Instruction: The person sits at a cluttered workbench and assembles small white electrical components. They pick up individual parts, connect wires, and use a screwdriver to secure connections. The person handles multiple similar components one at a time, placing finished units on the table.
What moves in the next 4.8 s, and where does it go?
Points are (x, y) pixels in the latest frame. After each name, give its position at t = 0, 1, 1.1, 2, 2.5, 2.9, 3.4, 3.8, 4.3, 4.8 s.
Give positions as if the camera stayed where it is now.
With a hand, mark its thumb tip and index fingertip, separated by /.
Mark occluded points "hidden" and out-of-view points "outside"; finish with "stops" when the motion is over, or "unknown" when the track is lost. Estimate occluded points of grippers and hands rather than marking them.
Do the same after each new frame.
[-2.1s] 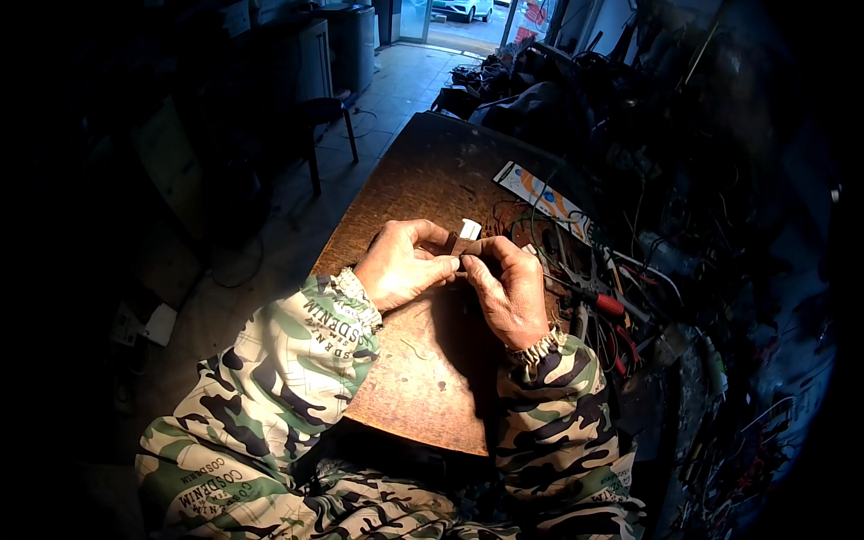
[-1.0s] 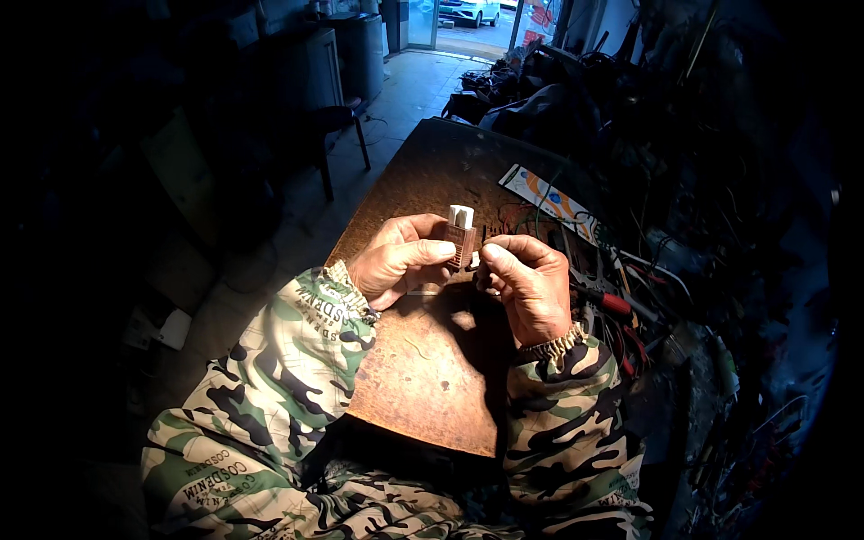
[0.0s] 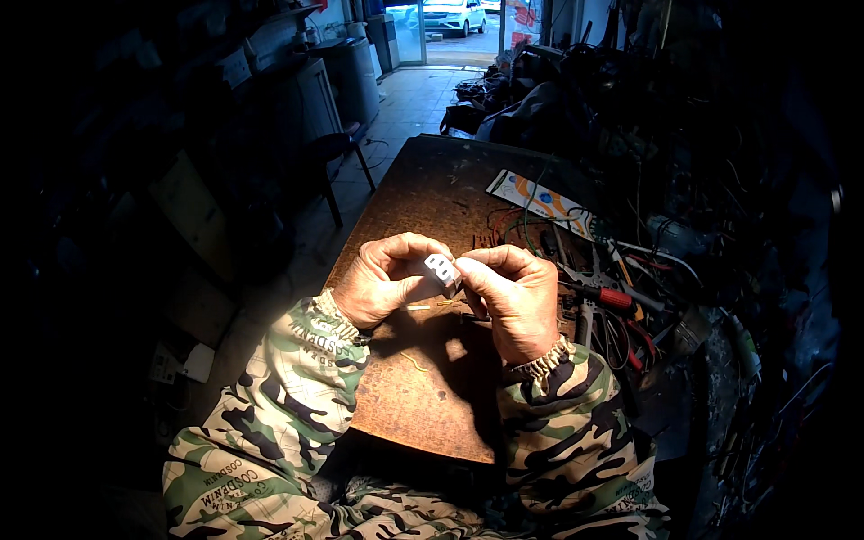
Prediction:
brown plug with white tip: (444, 273) (460, 239) (460, 237) (453, 244) (452, 254) (454, 254) (443, 239) (426, 238) (439, 248) (442, 242)
red-handled screwdriver: (597, 293) (597, 293) (597, 293) (597, 293) (597, 293) (597, 293) (597, 293) (597, 293) (590, 282) (533, 274)
left hand: (434, 284)/(444, 255) (443, 261)/(444, 239) (451, 262)/(455, 236) (454, 275)/(453, 255) (454, 280)/(450, 261) (457, 283)/(454, 260) (429, 249)/(432, 251) (425, 247)/(428, 249) (442, 266)/(441, 259) (445, 261)/(443, 257)
right hand: (463, 262)/(461, 260) (462, 266)/(473, 242) (464, 263)/(478, 241) (460, 268)/(460, 260) (462, 274)/(469, 268) (464, 270)/(472, 267) (542, 249)/(545, 244) (624, 243)/(624, 239) (619, 295)/(618, 274) (564, 288)/(567, 254)

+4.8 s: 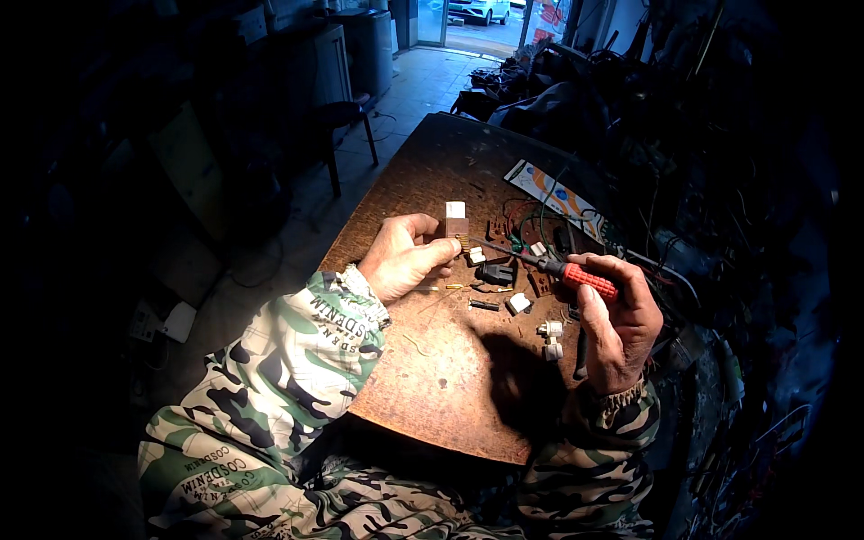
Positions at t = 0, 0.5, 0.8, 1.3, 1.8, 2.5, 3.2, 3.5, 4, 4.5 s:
red-handled screwdriver: (560, 270) (553, 270) (528, 282) (520, 280) (519, 279) (518, 283) (520, 288) stops
left hand: (459, 244)/(454, 240) (457, 246)/(450, 238) (454, 248)/(442, 233) (450, 244)/(439, 236) stops
right hand: (584, 288)/(591, 254) (574, 291)/(583, 258) (546, 303)/(563, 276) (536, 297)/(554, 285) (528, 306)/(542, 283) (527, 305)/(543, 287) (531, 303)/(544, 289) (534, 301)/(551, 278) (533, 310)/(551, 280) (540, 298)/(553, 283)

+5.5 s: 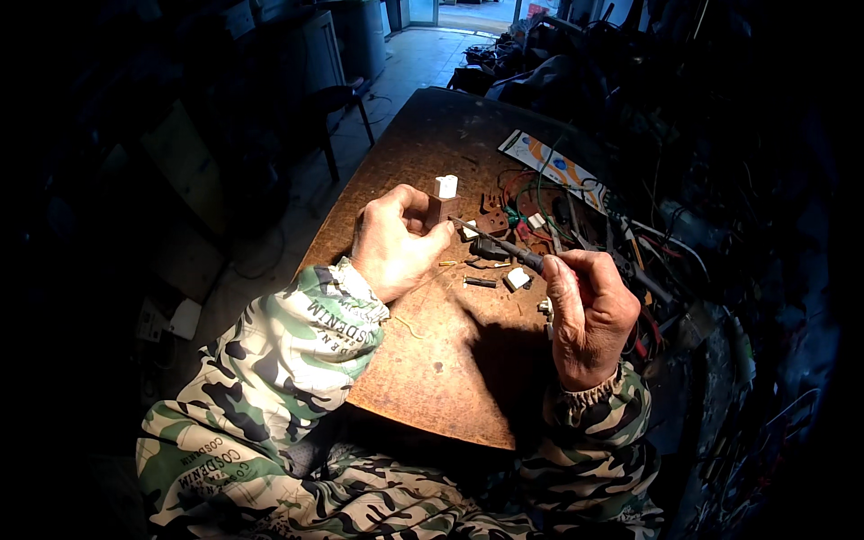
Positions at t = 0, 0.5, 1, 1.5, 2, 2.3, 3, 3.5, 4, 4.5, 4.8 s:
brown plug with white tip: (441, 201) (389, 169) (417, 213) stops
red-handled screwdriver: (533, 261) (642, 233) (646, 259) (645, 266) stops
brown plug shell half: (541, 247) (541, 247) (541, 247) (541, 247) (541, 247) (541, 247) (532, 258) (438, 217) (457, 251) (464, 262) (436, 231)
white connector insert: (517, 278) (517, 278) (517, 278) (517, 278) (517, 278) (517, 278) (517, 278) (517, 278) (518, 288) (535, 286) (570, 276)
left hand: (447, 225)/(433, 213) (395, 178)/(382, 176) (398, 206)/(390, 204) (394, 201)/(382, 196) (427, 216)/(424, 200) (432, 231)/(433, 209) (519, 259)/(542, 241) (426, 226)/(439, 213) (444, 253)/(466, 237) (442, 276)/(467, 247) (432, 248)/(437, 221)
right hand: (544, 266)/(560, 259) (650, 228)/(647, 223) (641, 259)/(650, 253) (602, 275)/(608, 264) (551, 316)/(559, 300) (545, 317)/(547, 301) (600, 279)/(610, 270) (595, 291)/(609, 276) (526, 300)/(547, 269) (530, 295)/(545, 276) (560, 284)/(582, 269)

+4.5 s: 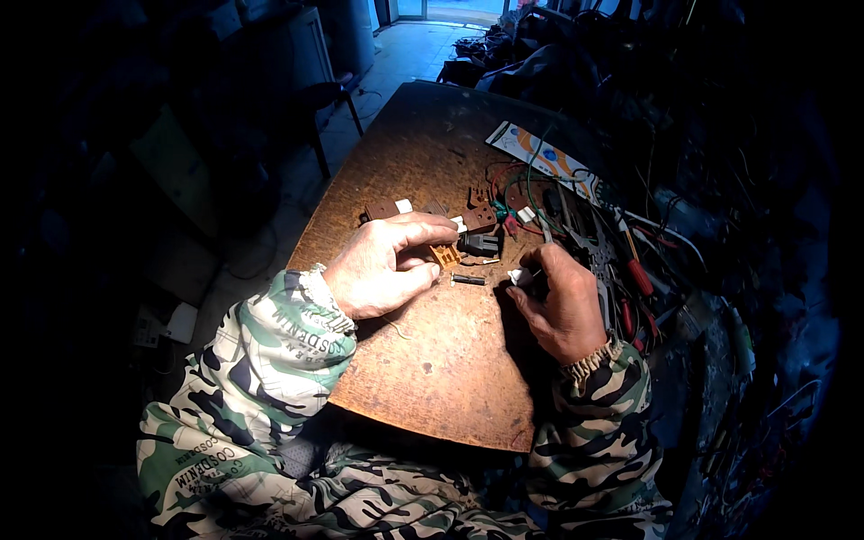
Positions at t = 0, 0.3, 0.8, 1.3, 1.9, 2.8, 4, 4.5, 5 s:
brown plug shell half: (444, 255) (415, 225) (408, 240) (426, 252) (423, 260) (420, 271) hidden hidden hidden
white connector insert: (520, 277) (556, 265) hidden hidden (509, 284) (457, 177) (496, 242) (486, 252) (496, 233)
brass terminal pin: (426, 258) (426, 258) (426, 258) hidden hidden (544, 215) (525, 240) (521, 242) (527, 238)
left hand: (424, 271)/(448, 240) (412, 242)/(416, 214) (414, 251)/(421, 228) (428, 252)/(437, 234) (457, 278)/(461, 256) (447, 186)/(460, 161) (497, 245)/(500, 224) (490, 267)/(500, 238) (491, 218)/(493, 215)
right hand: (515, 286)/(530, 266) (546, 274)/(568, 258) (505, 281)/(510, 269) (485, 263)/(489, 258) (589, 226)/(584, 219) (555, 226)/(548, 218) (533, 253)/(532, 242) (529, 254)/(528, 243) (532, 253)/(534, 239)

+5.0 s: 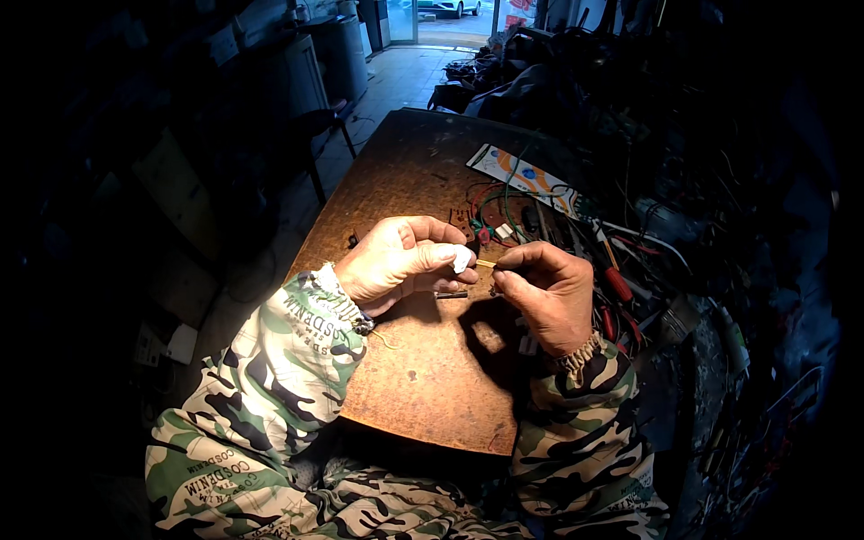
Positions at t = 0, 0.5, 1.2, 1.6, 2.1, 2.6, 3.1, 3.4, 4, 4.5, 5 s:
white connector insert: (462, 259) (467, 264) (463, 264) (444, 257) (442, 251) (450, 251) (451, 253) (460, 261) (455, 253) stops
brass terminal pin: (486, 263) (487, 265) (482, 268) (468, 270) (468, 265) stops
left hand: (455, 247)/(462, 242) (463, 255)/(465, 246) (464, 255)/(463, 247) (461, 272)/(464, 251) (460, 266)/(460, 244) (455, 256)/(465, 236) (457, 260)/(465, 230) stops
right hand: (498, 275)/(500, 262) (497, 279)/(500, 265) (498, 275)/(508, 240) (491, 276)/(496, 248) (482, 282)/(491, 262) (488, 276)/(493, 262) (486, 274)/(489, 266) (482, 273)/(484, 265) (482, 272)/(486, 264) (483, 275)/(483, 271) (483, 274)/(479, 275)

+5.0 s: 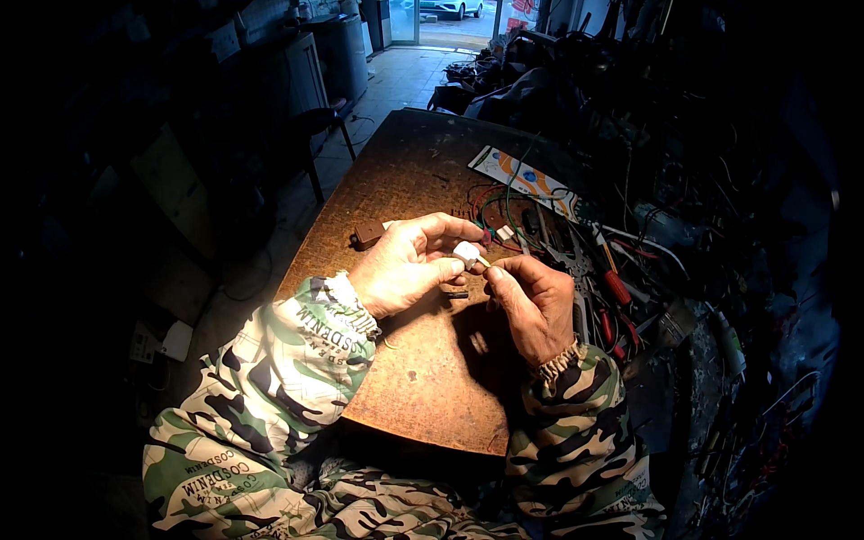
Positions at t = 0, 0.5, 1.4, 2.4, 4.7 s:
white connector insert: (466, 254) (469, 255) (466, 267) (451, 256) (424, 216)
brass terminal pin: (485, 262) (487, 264) (485, 263) (483, 256) (443, 212)
left hand: (468, 262)/(479, 233) (469, 265)/(477, 238) (467, 265)/(475, 258) (439, 245)/(463, 243) (422, 209)/(431, 201)
right hand: (494, 272)/(489, 273) (496, 271)/(491, 264) (496, 270)/(494, 267) (503, 266)/(502, 264) (611, 223)/(606, 219)

